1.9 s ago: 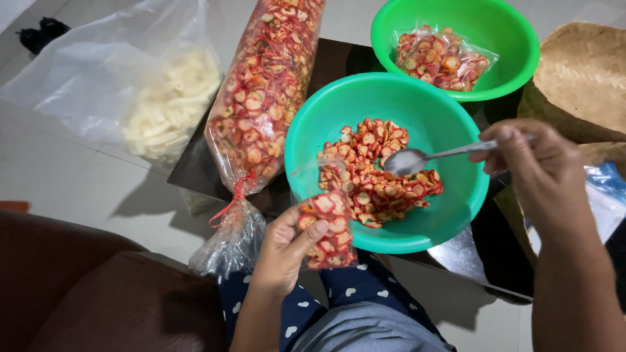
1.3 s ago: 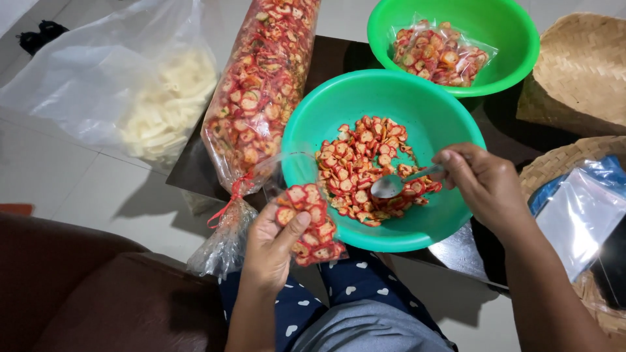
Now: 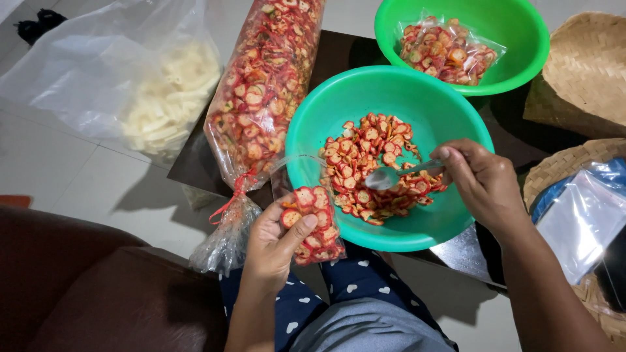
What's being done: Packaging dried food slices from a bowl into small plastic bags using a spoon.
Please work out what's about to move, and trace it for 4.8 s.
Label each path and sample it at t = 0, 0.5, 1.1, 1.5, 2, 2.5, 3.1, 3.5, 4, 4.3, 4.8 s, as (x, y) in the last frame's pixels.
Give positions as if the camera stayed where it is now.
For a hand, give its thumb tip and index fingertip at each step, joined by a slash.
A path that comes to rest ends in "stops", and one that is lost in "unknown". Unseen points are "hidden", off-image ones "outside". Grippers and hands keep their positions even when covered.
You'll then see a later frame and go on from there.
metal spoon: (406, 171) (399, 175) (391, 183) (394, 184) (391, 187) (391, 185) (448, 173) (430, 178) (394, 196) (391, 200) (446, 161)
small clear bag of red slices: (311, 217) (313, 218) (311, 219) (308, 218) (308, 219) (306, 218) (337, 248) (344, 254) (349, 252) (348, 253) (338, 245)
left hand: (311, 218)/(307, 196) (314, 221)/(307, 198) (311, 222)/(304, 200) (309, 220)/(304, 196) (309, 221)/(304, 197) (307, 219)/(304, 196) (342, 258)/(342, 231) (350, 261)/(356, 237) (355, 258)/(361, 238) (355, 257)/(361, 236) (344, 255)/(348, 235)
right hand: (445, 152)/(434, 157) (419, 169)/(413, 167) (419, 162)/(409, 165) (424, 162)/(414, 168) (423, 161)/(412, 171) (428, 156)/(417, 163) (526, 119)/(507, 138) (482, 138)/(465, 153) (442, 172)/(426, 177) (441, 196)/(420, 192) (547, 141)/(512, 150)

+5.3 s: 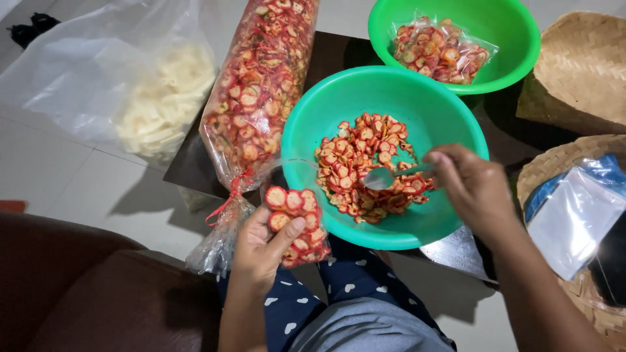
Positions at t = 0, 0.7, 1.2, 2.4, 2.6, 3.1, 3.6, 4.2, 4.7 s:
metal spoon: (403, 172) (385, 168) (379, 168) (377, 170) (383, 166) (436, 153) (425, 178) (407, 201) (399, 200)
small clear bag of red slices: (295, 218) (295, 221) (294, 221) (291, 223) (291, 223) (316, 242) (329, 257) stops
left hand: (302, 222)/(300, 202) (300, 225)/(301, 207) (300, 224)/(301, 206) (296, 227)/(295, 209) (296, 227)/(296, 209) (324, 251)/(324, 233) (333, 270)/(336, 254) stops
right hand: (435, 159)/(426, 158) (416, 144)/(406, 153) (410, 143)/(400, 153) (414, 143)/(403, 155) (425, 137)/(413, 148) (503, 111)/(483, 128) (479, 129)/(461, 147) (444, 161)/(428, 181) (441, 171)/(423, 193)

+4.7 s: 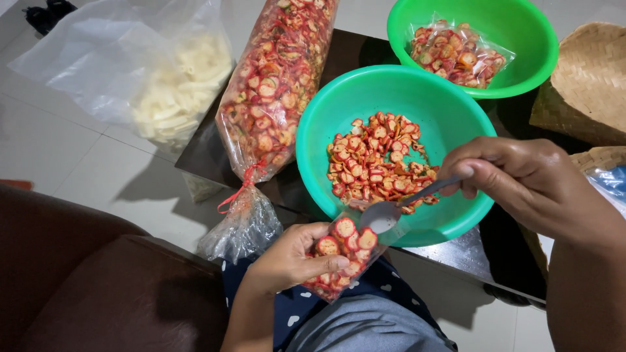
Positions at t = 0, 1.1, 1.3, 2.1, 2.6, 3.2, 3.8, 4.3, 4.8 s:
metal spoon: (419, 195) (397, 152) (396, 156) (400, 164) (458, 157) (443, 181) (426, 197) (460, 169) (368, 177)
small clear bag of red slices: (344, 252) (311, 226) (310, 226) (313, 228) (339, 244) (348, 253) (350, 253) (341, 248) (302, 228)
left hand: (347, 264)/(350, 250) (314, 237)/(316, 217) (314, 237)/(317, 216) (318, 238)/(322, 217) (342, 256)/(344, 239) (352, 267)/(354, 250) (353, 266)/(358, 247) (345, 264)/(347, 242) (307, 239)/(306, 211)
right hand: (464, 167)/(443, 189) (424, 140)/(416, 142) (423, 143)/(414, 145) (442, 136)/(429, 149) (538, 121)/(530, 129) (506, 136)/(485, 154) (477, 169)/(454, 179) (563, 148)/(524, 156) (387, 184)/(381, 180)

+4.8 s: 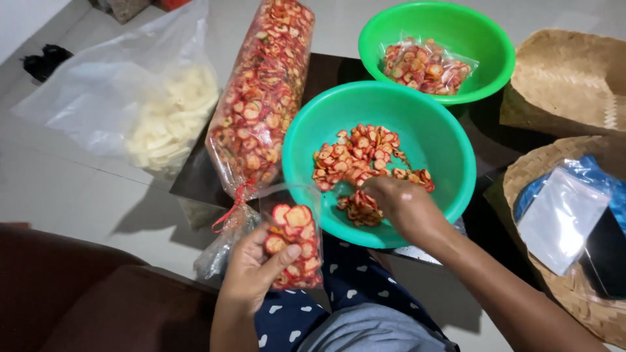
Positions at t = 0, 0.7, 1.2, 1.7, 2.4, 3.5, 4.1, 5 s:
metal spoon: (352, 187) (361, 151) (418, 223) (405, 222) stops
small clear bag of red slices: (292, 240) (275, 244) (288, 232) (334, 229) (393, 182) (539, 188) (593, 235) (611, 276)
left hand: (297, 249)/(295, 223) (279, 254)/(278, 230) (292, 239)/(286, 212) (342, 239)/(335, 219) (399, 187)/(392, 154) (550, 147)/(560, 142) (615, 180)/outside (625, 226)/outside
right hand: (369, 192)/(365, 189) (373, 153)/(364, 152) (440, 236)/(428, 218) (420, 257)/(408, 207) (421, 149)/(427, 154) (596, 165)/(603, 163) outside outside

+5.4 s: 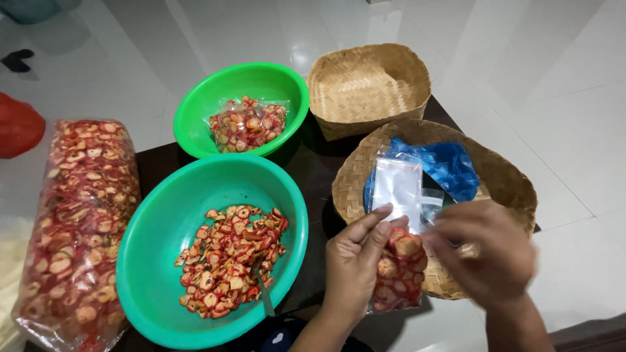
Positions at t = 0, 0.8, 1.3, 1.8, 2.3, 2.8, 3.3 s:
small clear bag of red slices: (401, 261) (383, 261) (361, 255) (352, 265) (232, 294) (186, 298) (178, 300)
left hand: (389, 226)/(394, 208) (377, 236)/(384, 219) (358, 244)/(365, 221) (344, 253)/(354, 236) (215, 271)/(219, 251) (146, 283)/(152, 260) (139, 284)/(142, 261)
right hand: (422, 235)/(427, 232) (398, 220)/(395, 211) (357, 230)/(360, 224) (399, 178)/(400, 179) (428, 207)/(419, 207) (405, 215)/(410, 212) (419, 218)/(402, 192)

